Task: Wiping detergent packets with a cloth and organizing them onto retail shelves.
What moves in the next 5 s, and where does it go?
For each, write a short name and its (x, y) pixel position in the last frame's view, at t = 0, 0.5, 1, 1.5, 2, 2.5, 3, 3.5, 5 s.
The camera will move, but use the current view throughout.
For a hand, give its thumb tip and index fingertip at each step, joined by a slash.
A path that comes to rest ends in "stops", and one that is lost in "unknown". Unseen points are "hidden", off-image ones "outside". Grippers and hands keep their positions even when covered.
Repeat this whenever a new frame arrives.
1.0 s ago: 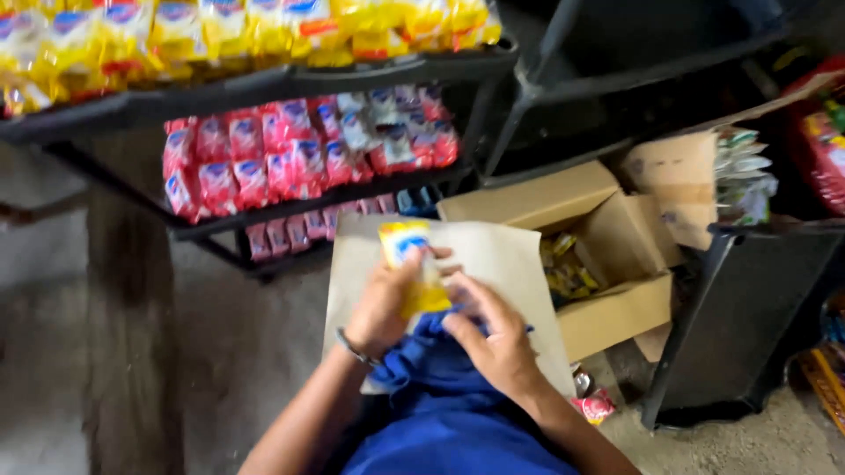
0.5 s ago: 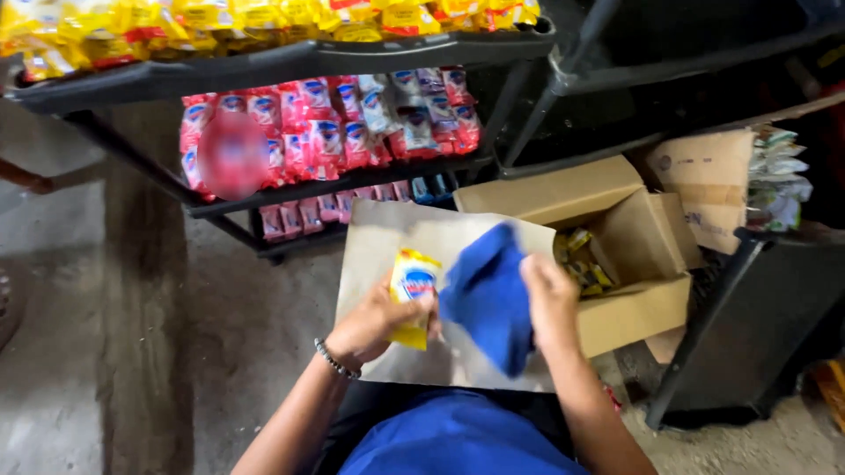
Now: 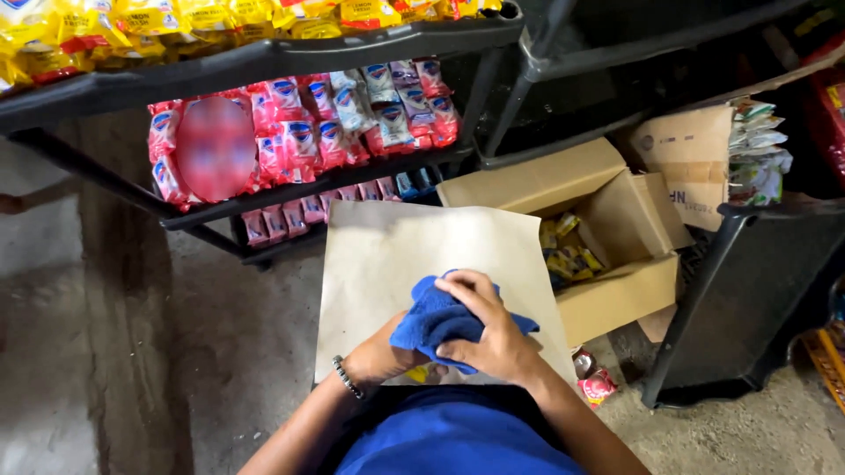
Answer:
yellow Safeguard soap packet: (425, 359) (428, 364) (437, 345) (437, 336) (436, 345) (442, 343) (442, 346) (442, 351) (440, 263)
blue cloth: (446, 321) (454, 312) (460, 305) (499, 293) (457, 306) (510, 296) (460, 305) (442, 307) (449, 352)
left hand: (444, 354)/(456, 328) (453, 361)/(459, 350) (454, 363)/(458, 353) (451, 353)/(451, 342) (454, 355)/(456, 345) (454, 363)/(458, 349) (457, 358)/(459, 345) (458, 361)/(463, 353) (446, 315)/(448, 261)
right hand: (432, 349)/(437, 282) (442, 347)/(442, 309) (438, 317)/(451, 305) (527, 268)/(520, 277) (458, 311)/(453, 283) (522, 270)/(509, 258) (475, 304)/(467, 276) (458, 308)/(438, 283) (464, 302)/(459, 272)

